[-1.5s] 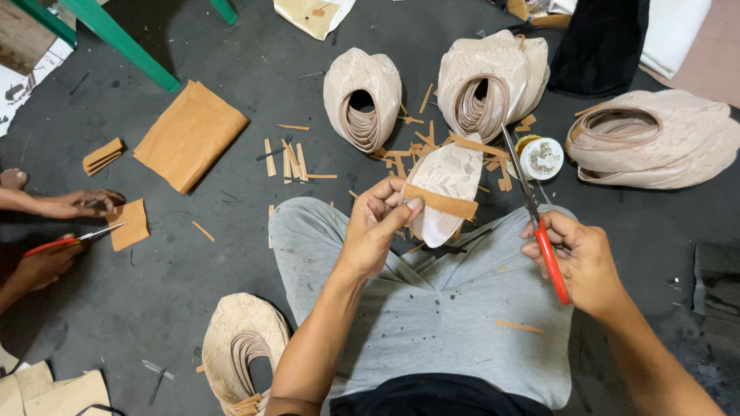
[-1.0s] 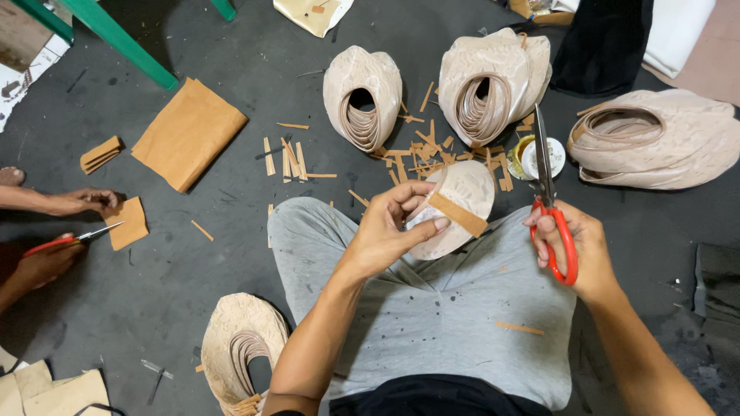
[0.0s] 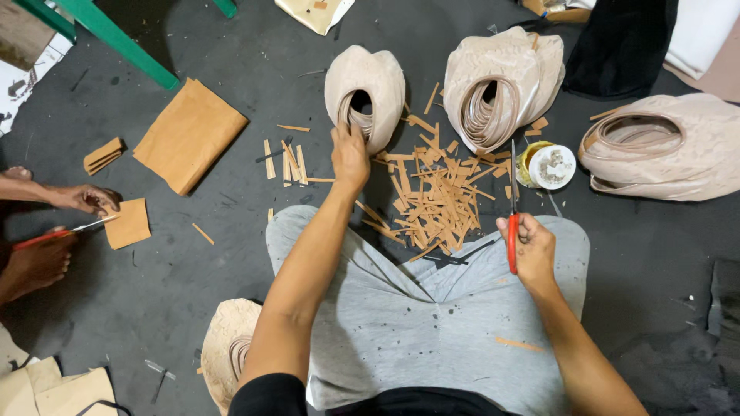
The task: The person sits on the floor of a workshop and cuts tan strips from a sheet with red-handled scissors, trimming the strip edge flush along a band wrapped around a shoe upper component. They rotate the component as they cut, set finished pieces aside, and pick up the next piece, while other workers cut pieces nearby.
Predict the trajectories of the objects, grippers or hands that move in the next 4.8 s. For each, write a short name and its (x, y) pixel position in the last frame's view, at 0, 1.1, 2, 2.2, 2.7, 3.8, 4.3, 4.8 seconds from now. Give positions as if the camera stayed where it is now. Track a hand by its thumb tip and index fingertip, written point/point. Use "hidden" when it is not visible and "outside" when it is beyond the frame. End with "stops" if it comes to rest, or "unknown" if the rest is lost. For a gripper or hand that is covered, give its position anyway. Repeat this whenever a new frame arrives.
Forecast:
red-handled scissors: (513, 210) (509, 214) (507, 213) (508, 214) (507, 215) (503, 221) (497, 254) (586, 223)
beige shoe upper with tan band: (229, 340) (244, 343) (241, 337) (219, 341) (249, 329) (232, 304) (414, 241) (452, 182)
beige shoe upper with tan band: hidden hidden hidden hidden hidden hidden (247, 251) (296, 280)
left hand: (367, 134)/(365, 115) (279, 329)/(275, 331) (267, 322)/(262, 328) (230, 321)/(223, 320) (299, 313)/(271, 317) (220, 317)/(212, 292) (269, 268)/(268, 259) (342, 336)/(321, 286)
right hand: (491, 202)/(494, 212) (488, 222)/(498, 226) (485, 222)/(497, 225) (485, 221)/(497, 224) (485, 221)/(496, 224) (475, 224)/(482, 225) (454, 280)/(467, 263) (520, 245)/(537, 234)

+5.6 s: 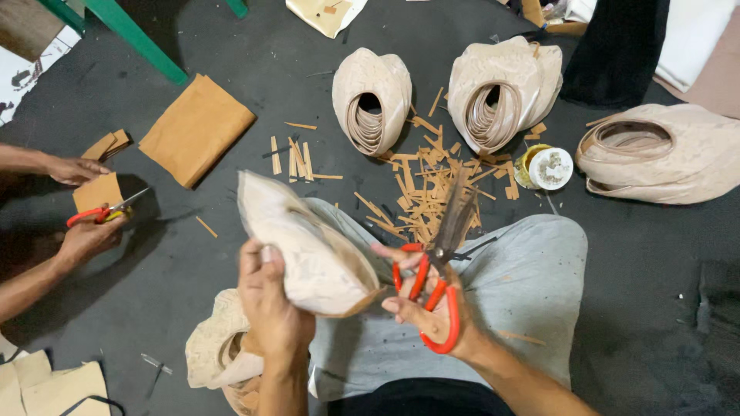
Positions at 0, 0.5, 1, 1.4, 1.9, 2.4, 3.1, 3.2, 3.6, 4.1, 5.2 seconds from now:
red-handled scissors: (439, 260) (519, 226) (502, 245) (495, 238) (498, 241) (526, 255) (519, 250) (517, 252) (519, 258) (509, 254) (549, 202)
beige shoe upper with tan band: (306, 248) (414, 204) (419, 199) (420, 206) (417, 206) (422, 192) (435, 206) (435, 206) (435, 211) (435, 214) (471, 244)
left hand: (273, 253)/(272, 236) (421, 214)/(407, 185) (421, 212)/(402, 187) (433, 218)/(412, 192) (420, 212)/(402, 189) (419, 218)/(409, 181) (430, 227)/(433, 202) (429, 227)/(431, 202) (432, 229)/(436, 202) (443, 237)/(448, 214) (424, 214)/(411, 186)
right hand: (393, 299)/(406, 269) (498, 252)/(510, 242) (489, 274)/(521, 247) (492, 269)/(521, 243) (487, 270)/(516, 253) (509, 289)/(539, 258) (517, 287)/(550, 251) (518, 289)/(548, 251) (519, 290)/(549, 260) (515, 289)/(537, 252) (511, 246)/(521, 229)

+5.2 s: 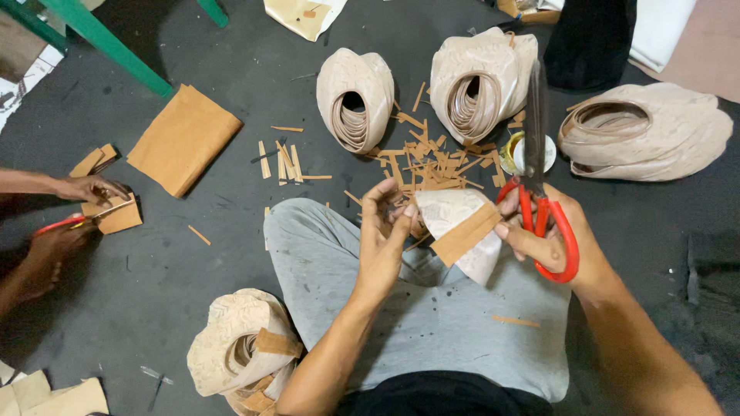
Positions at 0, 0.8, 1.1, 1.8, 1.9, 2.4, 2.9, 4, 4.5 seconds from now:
red-handled scissors: (533, 185) (526, 230) (522, 227) (516, 236) (515, 233) (516, 240) (511, 239) (536, 196) (490, 208)
beige shoe upper with tan band: (460, 231) (415, 196) (422, 201) (430, 209) (431, 206) (428, 206) (433, 207) (421, 209) (348, 94)
left hand: (412, 206)/(398, 179) (414, 213)/(402, 188) (416, 218)/(407, 194) (426, 222)/(419, 197) (426, 221)/(418, 195) (426, 218)/(416, 194) (431, 224)/(424, 199) (405, 187)/(407, 186) (368, 131)/(365, 118)
right hand: (500, 230)/(508, 213) (517, 267)/(545, 226) (522, 266)/(552, 215) (517, 273)/(546, 228) (516, 274)/(545, 226) (514, 275)/(549, 238) (511, 275)/(545, 238) (525, 217)/(530, 214) (470, 213)/(477, 217)

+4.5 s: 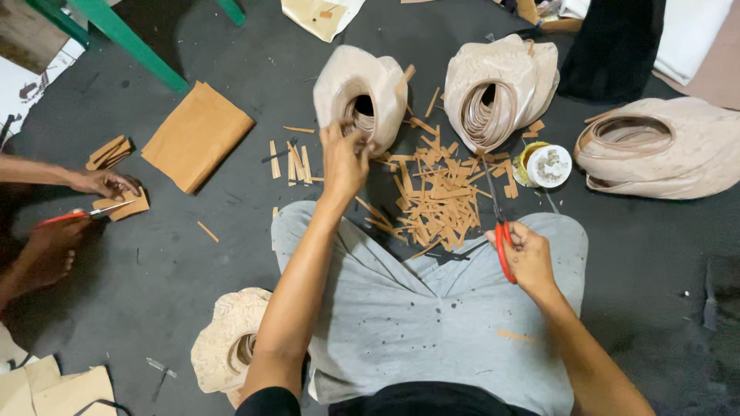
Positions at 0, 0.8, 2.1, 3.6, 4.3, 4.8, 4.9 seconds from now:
red-handled scissors: (499, 220) (489, 231) stops
beige shoe upper with tan band: (229, 343) (229, 343) (248, 300) (258, 295) (243, 286) (230, 259) (228, 259)
left hand: (379, 137)/(377, 124) (267, 265)/(244, 247) (284, 301)/(291, 304) (276, 281)/(256, 278) (187, 292)/(187, 302) (269, 259)/(261, 258) (268, 250)/(262, 253)
right hand: (479, 224)/(487, 228) (478, 238)/(486, 235) (473, 244)/(486, 238) stops

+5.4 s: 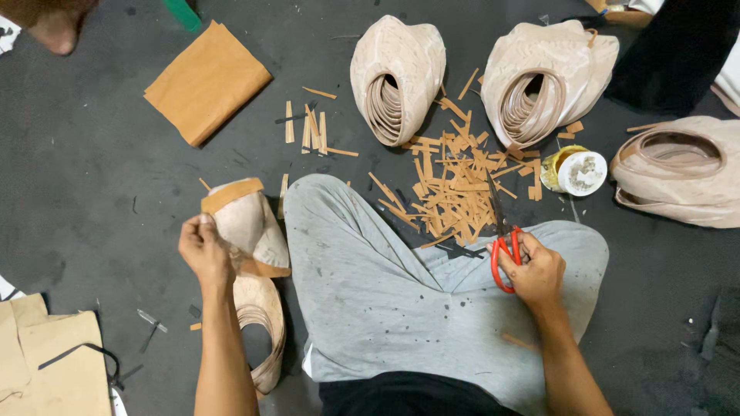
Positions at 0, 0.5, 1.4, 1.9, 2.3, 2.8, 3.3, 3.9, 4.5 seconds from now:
red-handled scissors: (502, 228) (458, 208) (683, 197) (560, 220) (513, 255) (507, 251) (539, 271) (548, 267) (536, 271)
beige shoe upper with tan band: (245, 225) (323, 191) (497, 205) (435, 208) (426, 197) (422, 208) (430, 194) (443, 198) (439, 204)
beige shoe upper with tan band: hidden hidden (250, 271) (237, 284) stops
left hand: (200, 196)/(206, 198) (336, 241)/(329, 240) (236, 252)/(220, 235) (439, 213)/(434, 186) (438, 211)/(426, 181) (442, 215)/(431, 185) (426, 210)/(426, 176) (439, 231)/(446, 193) (439, 233)/(446, 193)
right hand: (487, 238)/(505, 235) (422, 241)/(437, 229) (587, 215)/(616, 215) (518, 245)/(537, 229) (492, 286)/(538, 266) (494, 281)/(531, 266) (522, 307)/(562, 277) (536, 304)/(586, 267) (524, 308)/(571, 271)

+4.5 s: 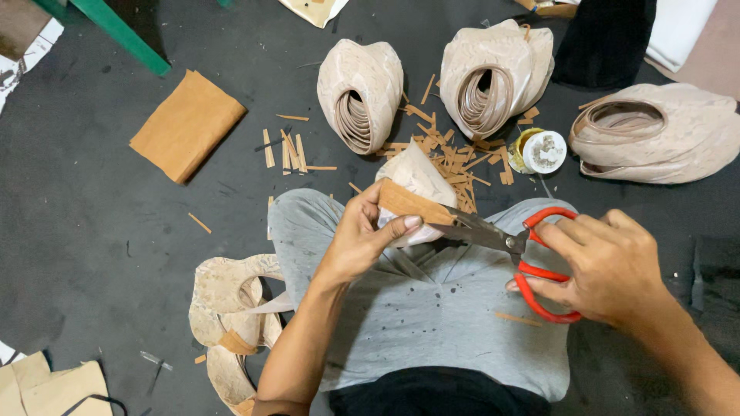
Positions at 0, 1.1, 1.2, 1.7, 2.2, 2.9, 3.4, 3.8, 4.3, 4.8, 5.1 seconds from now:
red-handled scissors: (516, 245) (511, 242) (514, 242) (514, 236) (502, 234) (525, 220) (569, 179) (543, 203) (523, 234) (519, 243) (522, 245)
beige shoe upper with tan band: (414, 196) (422, 201) (411, 198) (413, 198) (417, 204) (413, 189) (467, 217) (443, 220) (429, 211) stops
left hand: (418, 222)/(419, 186) (427, 226)/(428, 193) (427, 225)/(428, 199) (427, 221)/(433, 199) (446, 238)/(449, 225) (410, 202)/(416, 185) (428, 252)/(426, 255) (440, 235)/(441, 216) (424, 228)/(424, 204) (430, 231)/(433, 200) (417, 226)/(426, 209)
right hand: (511, 282)/(546, 238) (514, 279)/(547, 241) (518, 275)/(548, 242) (512, 276)/(545, 233) (506, 272)/(534, 232) (507, 245)/(508, 247) (504, 216)/(526, 205) (506, 232)/(521, 225) (518, 274)/(554, 218) (513, 283)/(551, 237) (518, 283)/(556, 238)

